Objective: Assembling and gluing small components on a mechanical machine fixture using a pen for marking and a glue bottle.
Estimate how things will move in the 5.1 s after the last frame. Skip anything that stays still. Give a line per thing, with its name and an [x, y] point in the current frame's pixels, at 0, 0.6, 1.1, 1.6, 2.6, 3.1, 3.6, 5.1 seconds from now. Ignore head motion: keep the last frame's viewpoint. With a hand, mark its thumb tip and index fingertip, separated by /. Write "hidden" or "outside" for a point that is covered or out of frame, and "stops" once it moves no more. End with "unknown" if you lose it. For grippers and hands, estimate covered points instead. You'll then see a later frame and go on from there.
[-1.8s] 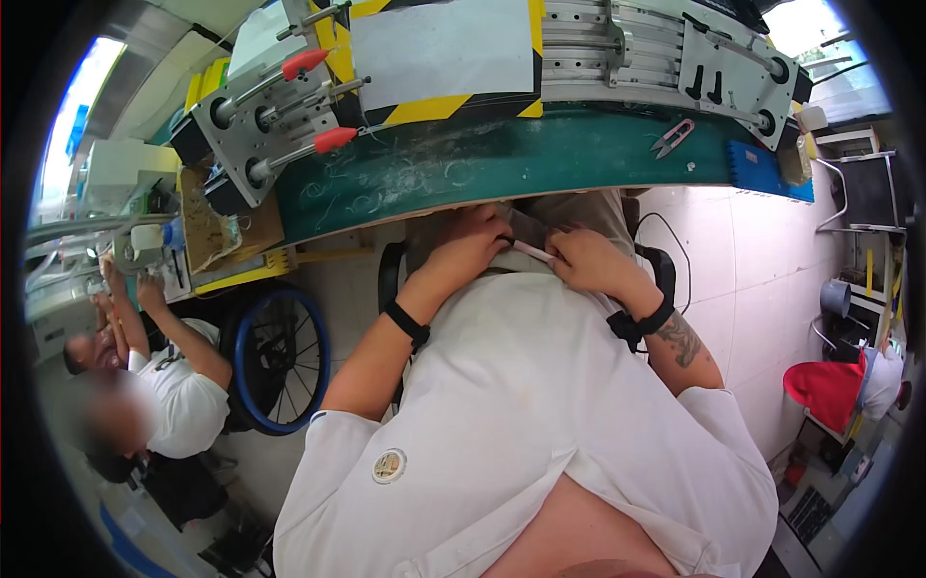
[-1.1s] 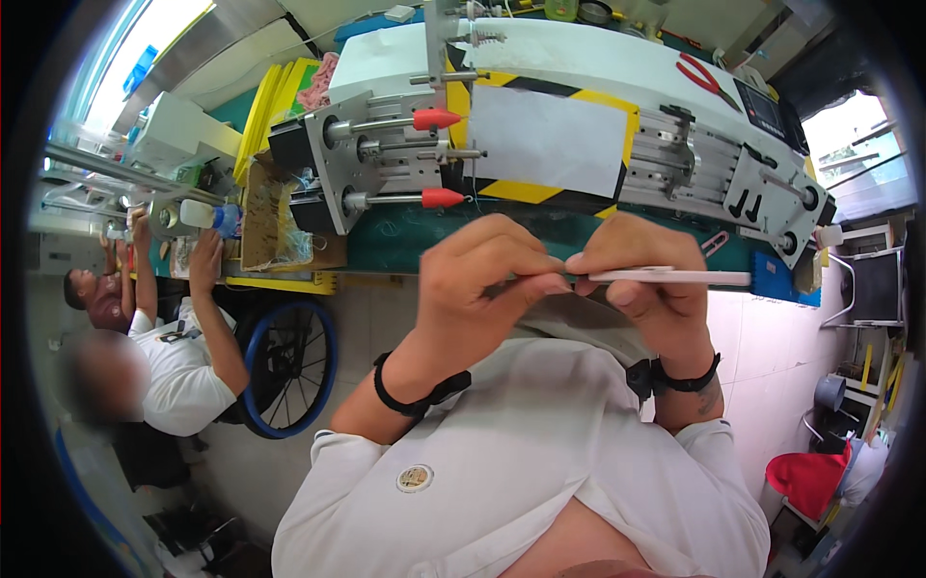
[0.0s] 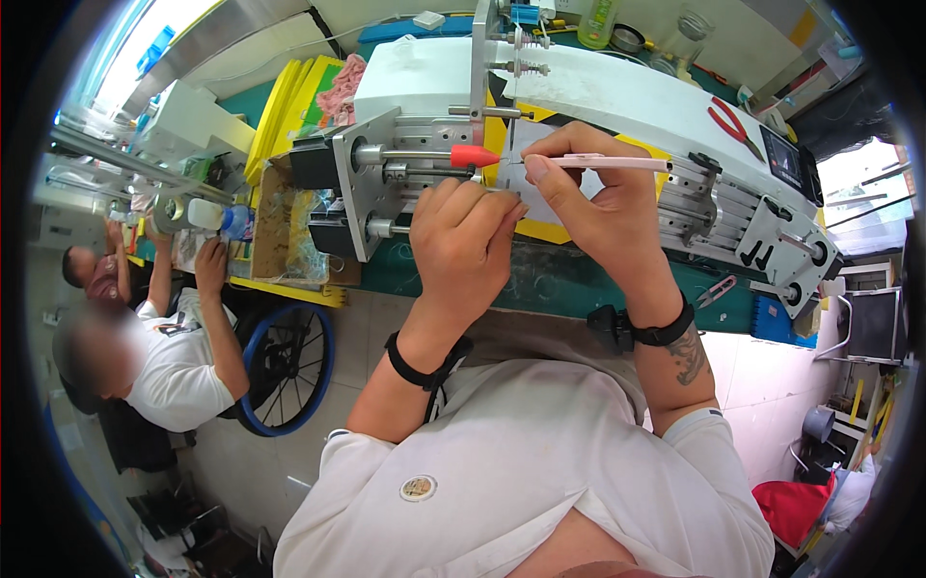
white pen-style utility knife: [605, 163] [613, 178] [591, 187] [591, 188] [580, 254] [574, 254] [582, 265] [614, 291]
left hand: [513, 206]/[512, 203] [281, 194]/[267, 177] [438, 159]/[487, 134] [503, 147]/[505, 141] [509, 259]/[507, 258] [507, 262]/[507, 261] [289, 219]/[287, 163] [598, 298]/[640, 288]
right hand: [532, 164]/[530, 165] [543, 168]/[539, 163] [531, 176]/[532, 162] [530, 172]/[531, 163] [528, 245]/[533, 242] [523, 244]/[527, 240] [529, 249]/[532, 240] [627, 305]/[623, 279]

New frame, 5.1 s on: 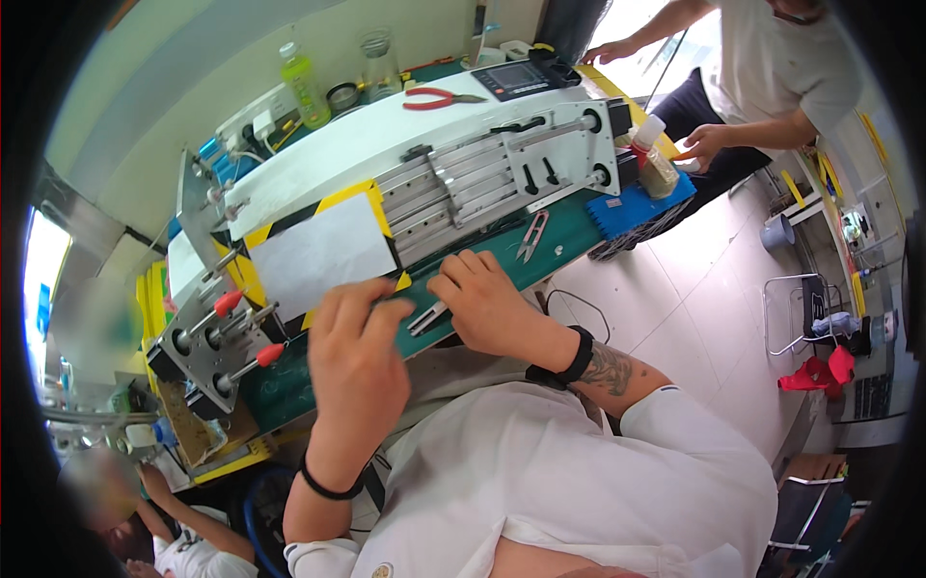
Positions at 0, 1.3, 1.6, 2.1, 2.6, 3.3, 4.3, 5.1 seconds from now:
left hand: [381, 337]/[402, 306] [518, 203]/[515, 196] [517, 203]/[510, 195] [521, 187]/[513, 191] [513, 175]/[512, 173] [470, 229]/[470, 231] [496, 331]/[475, 338] [459, 377]/[453, 382]
right hand: [461, 311]/[435, 295] [465, 297]/[454, 272] [465, 298]/[451, 270] [459, 300]/[445, 272] [440, 294]/[431, 271] [431, 287]/[427, 270] [432, 288]/[435, 268] [454, 285]/[448, 265]

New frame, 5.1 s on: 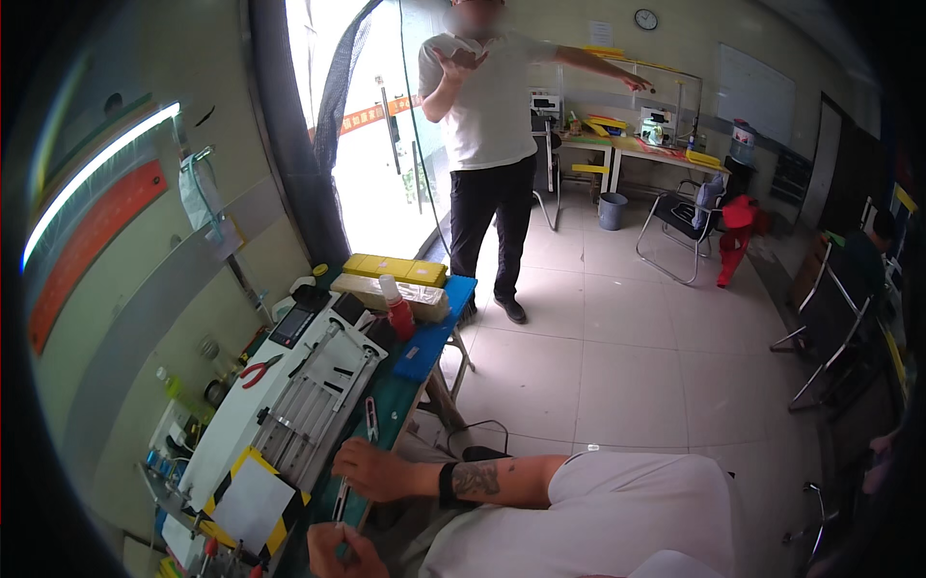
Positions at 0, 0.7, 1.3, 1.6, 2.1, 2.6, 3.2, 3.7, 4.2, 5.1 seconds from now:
left hand: [339, 527]/[345, 533] [341, 534]/[347, 545] [342, 525]/[350, 536] [343, 523]/[349, 535] [348, 515]/[351, 527] [352, 504]/[354, 517] [354, 515]/[360, 523] [359, 505]/[365, 517] [374, 501]/[380, 513] [357, 498]/[344, 491]
right hand: [353, 482]/[337, 472] [353, 488]/[337, 477] [346, 484]/[333, 474] [371, 449]/[355, 398] [466, 367]/[493, 293] [440, 399]/[453, 319] [450, 376]/[460, 309] [390, 504]/[390, 491] [388, 505]/[390, 494] [355, 480]/[358, 478]

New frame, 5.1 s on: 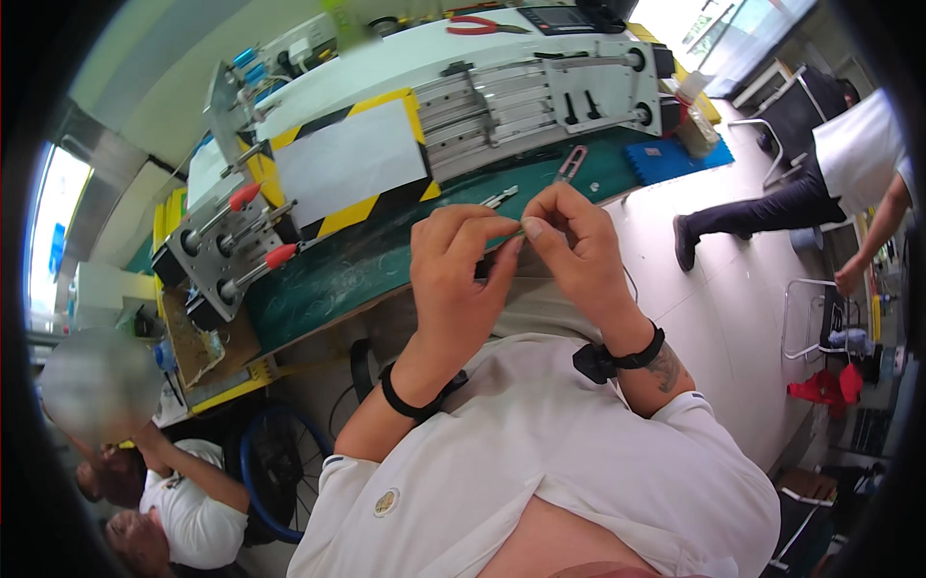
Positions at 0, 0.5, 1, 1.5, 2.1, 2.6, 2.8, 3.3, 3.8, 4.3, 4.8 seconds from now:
left hand: [506, 243]/[507, 226] [431, 273]/[425, 264] [466, 407]/[454, 400] [450, 233]/[437, 231] [610, 229]/[623, 210] [619, 192]/[637, 174] [619, 199]/[643, 179] [613, 194]/[640, 176] [520, 59]/[517, 48] [572, 56]/[568, 52] [567, 49]/[565, 45]
right hand: [528, 223]/[532, 223] [435, 200]/[433, 201] [343, 265]/[349, 263] [463, 226]/[455, 212] [634, 213]/[636, 208] [729, 219]/[730, 217] [692, 184]/[694, 182] [683, 183]/[681, 178] [553, 209]/[550, 185] stops

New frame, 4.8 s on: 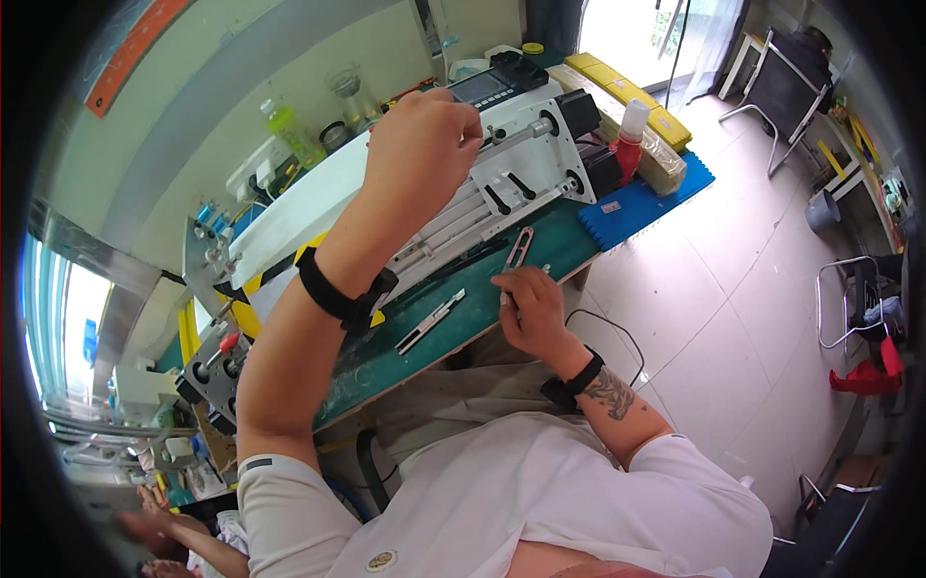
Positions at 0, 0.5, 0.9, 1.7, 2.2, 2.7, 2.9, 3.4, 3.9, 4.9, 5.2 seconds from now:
left hand: [468, 139]/[465, 136] [435, 201]/[432, 198] [469, 194]/[464, 198] [409, 469]/[392, 478] [364, 370]/[346, 374] [499, 324]/[500, 325] [572, 321]/[593, 289] [574, 271]/[600, 238] [569, 271]/[596, 237] [500, 345]/[540, 334] [515, 337]/[547, 328]
right hand: [509, 299]/[497, 280] [509, 298]/[497, 281] [512, 297]/[500, 279] [282, 331]/[289, 324] [363, 343]/[359, 330] [514, 317]/[514, 307] [678, 284]/[679, 281] [668, 219]/[667, 215] [680, 215]/[681, 213] [777, 420]/[776, 420] [759, 345]/[758, 345]

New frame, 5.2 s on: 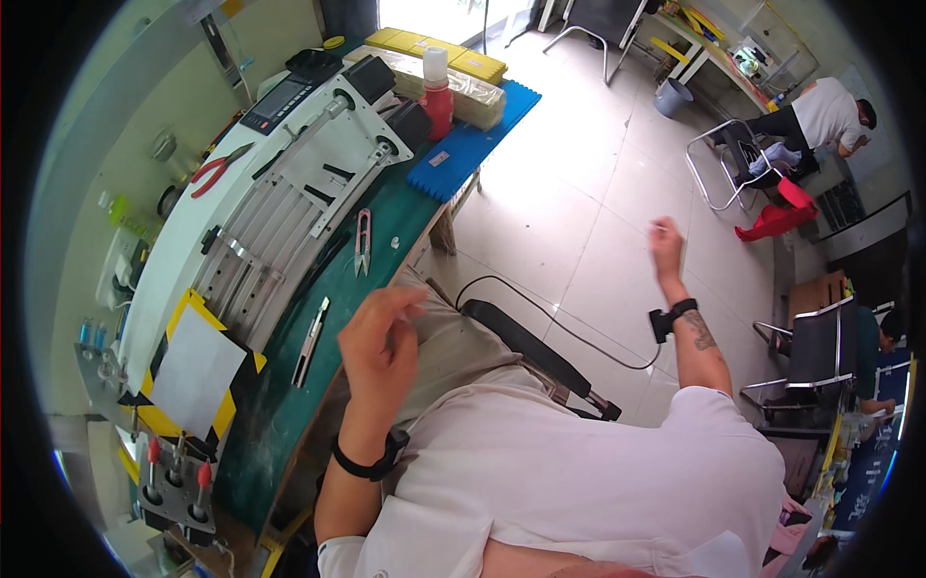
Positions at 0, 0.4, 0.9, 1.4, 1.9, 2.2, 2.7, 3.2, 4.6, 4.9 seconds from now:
left hand: [395, 320]/[419, 297] [389, 307]/[388, 301] [360, 290]/[365, 292] [354, 288]/[357, 292] [362, 242]/[359, 218] [342, 234]/[335, 209] [269, 516]/[241, 466] [229, 473]/[217, 428] [209, 439]/[204, 437] [221, 474]/[221, 477]
right hand: [652, 231]/[651, 231] [405, 311]/[406, 307] [375, 283]/[378, 280] [370, 160]/[373, 156] [381, 192]/[390, 189] [395, 226]/[405, 228] [310, 306]/[309, 303] [227, 428]/[214, 424] [255, 437]/[214, 432] [259, 437]/[217, 432]

